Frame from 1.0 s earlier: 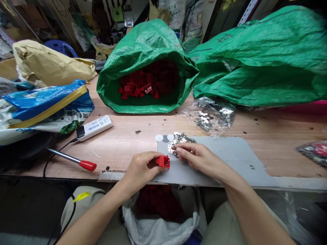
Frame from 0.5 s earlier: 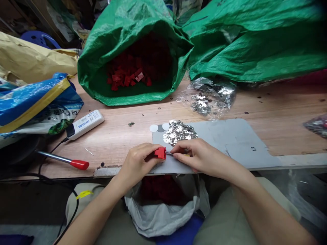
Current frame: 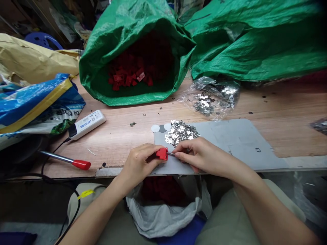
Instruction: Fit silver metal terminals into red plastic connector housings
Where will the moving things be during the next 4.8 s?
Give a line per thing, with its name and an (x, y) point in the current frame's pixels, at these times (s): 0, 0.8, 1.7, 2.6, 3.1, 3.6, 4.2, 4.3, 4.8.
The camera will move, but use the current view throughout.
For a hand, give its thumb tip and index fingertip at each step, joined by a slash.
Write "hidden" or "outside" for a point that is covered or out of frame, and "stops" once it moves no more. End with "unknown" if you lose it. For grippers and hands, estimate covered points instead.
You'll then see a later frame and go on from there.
red plastic connector housing: (162, 154) (162, 154) (155, 145) (161, 173) hidden hidden hidden hidden hidden
red plastic connector housing: hidden hidden hidden hidden hidden (142, 79) (104, 118) (106, 120) (121, 119)
small yellow-handled screwdriver: (173, 154) (173, 155) hidden hidden (168, 107) (151, 110) (131, 112) (131, 120) (158, 111)
left hand: (165, 159)/(167, 151) (165, 159)/(166, 152) (160, 152)/(153, 137) (157, 168)/(158, 168) unknown
right hand: (175, 154)/(174, 159) (176, 155)/(177, 162) (178, 144)/(170, 141) (177, 124)/(174, 117) (152, 103)/(157, 102) (140, 76)/(143, 83) (126, 122)/(131, 120) (126, 124)/(132, 123) (142, 110)/(150, 118)

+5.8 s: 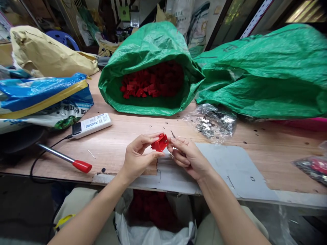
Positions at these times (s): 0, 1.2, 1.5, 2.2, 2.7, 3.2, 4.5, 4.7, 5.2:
red plastic connector housing: (160, 143) (162, 152) (152, 141) (154, 143) (152, 142) (157, 146) (162, 153) (161, 152) (164, 155)
small yellow-handled screwdriver: (175, 137) (179, 136) (180, 135) (185, 152) (179, 154) stops
left hand: (164, 155)/(159, 142) (167, 166)/(163, 150) (158, 151)/(149, 142) (151, 140)/(150, 138) (151, 138)/(152, 135) (157, 144)/(160, 137) (168, 160)/(166, 149) (167, 161)/(164, 148) (167, 163)/(167, 151)
right hand: (169, 139)/(170, 147) (174, 146)/(173, 148) (173, 137)/(171, 138) (179, 150)/(176, 152) (173, 153)/(171, 157) (175, 151)/(175, 157) (168, 148)/(169, 155) (169, 148)/(171, 156) (170, 150)/(174, 158)

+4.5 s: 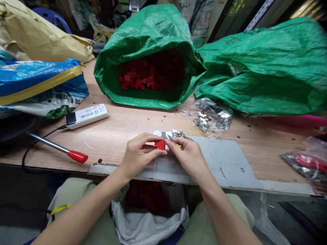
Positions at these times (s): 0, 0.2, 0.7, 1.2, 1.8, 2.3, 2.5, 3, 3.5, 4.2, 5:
red plastic connector housing: (160, 144) (160, 144) (162, 146) (165, 159) (165, 162) (165, 162) (165, 162) (165, 162) (165, 162) (157, 142) hidden
small yellow-handled screwdriver: (175, 144) (175, 143) (177, 144) (181, 152) (183, 167) (181, 169) (181, 170) (182, 169) (181, 169) (183, 148) (185, 126)
left hand: (166, 152)/(164, 141) (165, 152)/(163, 139) (165, 154)/(165, 142) (169, 168)/(169, 157) (167, 171)/(166, 159) (167, 172)/(166, 160) (167, 171)/(165, 160) (167, 171)/(165, 160) (168, 172)/(167, 161) (156, 133)/(158, 145) unknown
right hand: (167, 140)/(167, 147) (167, 140)/(168, 148) (168, 142)/(172, 150) (180, 153)/(173, 150) (179, 166)/(176, 169) (176, 167)/(180, 175) (178, 167)/(180, 174) (177, 167)/(178, 173) (176, 166)/(177, 173) (170, 153)/(162, 140) (174, 125)/(176, 123)

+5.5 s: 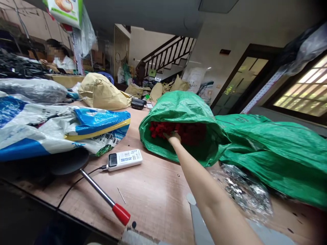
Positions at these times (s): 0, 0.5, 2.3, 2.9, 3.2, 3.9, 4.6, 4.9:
red plastic connector housing: hidden (176, 173) (174, 208) (169, 194) (180, 192) (202, 222) (202, 224) (203, 228)
red plastic connector housing: hidden (175, 164) (177, 185) (178, 182) stops
small yellow-handled screwdriver: (203, 186) (185, 173) hidden hidden hidden (241, 217) (221, 217) (223, 221)
right hand: (166, 132)/(168, 133) (178, 175)/(175, 167) unknown

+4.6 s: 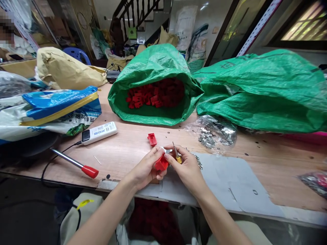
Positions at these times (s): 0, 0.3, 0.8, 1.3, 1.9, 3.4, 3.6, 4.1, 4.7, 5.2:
red plastic connector housing: (162, 163) (162, 166) (163, 167) (162, 176) (173, 167) (161, 171) stops
small yellow-handled screwdriver: (177, 155) (178, 157) (176, 159) (176, 165) (180, 154) (178, 164) (176, 165) (177, 168) (173, 176) (173, 176)
left hand: (164, 148)/(164, 155) (165, 149)/(164, 156) (167, 152)/(163, 158) (170, 159)/(167, 160) (174, 169)/(179, 157) (161, 176)/(160, 172) (160, 176)/(160, 172) (162, 176)/(164, 171) (165, 176)/(168, 169) (165, 176)/(168, 171)
right hand: (164, 153)/(164, 149) (165, 161)/(166, 152) (167, 159)/(170, 162) (165, 170)/(168, 171) (172, 159)/(173, 159) (168, 165)/(169, 171) (167, 165)/(170, 172) (172, 168)/(172, 174) (175, 177)/(174, 180) (174, 176)/(174, 181)

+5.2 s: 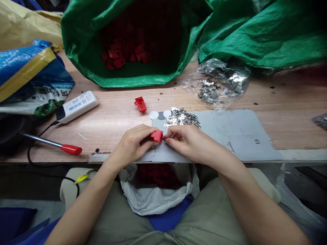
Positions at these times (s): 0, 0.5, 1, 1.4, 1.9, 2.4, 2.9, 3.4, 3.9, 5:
red plastic connector housing: (157, 136) (156, 136) (145, 122) (149, 126) (165, 187) (161, 175) hidden hidden hidden hidden
red plastic connector housing: (141, 104) (141, 104) (141, 104) (141, 104) (141, 104) (141, 104) (141, 103) (142, 105) (140, 111) (140, 112)
small yellow-handled screwdriver: (167, 139) (168, 139) hidden hidden hidden (243, 83) (216, 96) (206, 92) (196, 87) (187, 86)
left hand: (158, 140)/(161, 135) (156, 141)/(159, 133) (147, 125)/(142, 113) (147, 121)/(149, 129) (163, 180)/(159, 179) (164, 182)/(160, 179) (148, 102)/(138, 95) (145, 106)/(142, 101) (142, 112)/(136, 104) (141, 115)/(140, 105)
right hand: (168, 139)/(168, 144) (168, 140)/(170, 143) (170, 129)/(163, 122) (166, 134)/(152, 121) (187, 103)/(185, 90) (225, 81)/(226, 82) (212, 99)/(209, 99) (208, 101)/(217, 104) (189, 93)/(190, 88) (184, 89)/(184, 91)

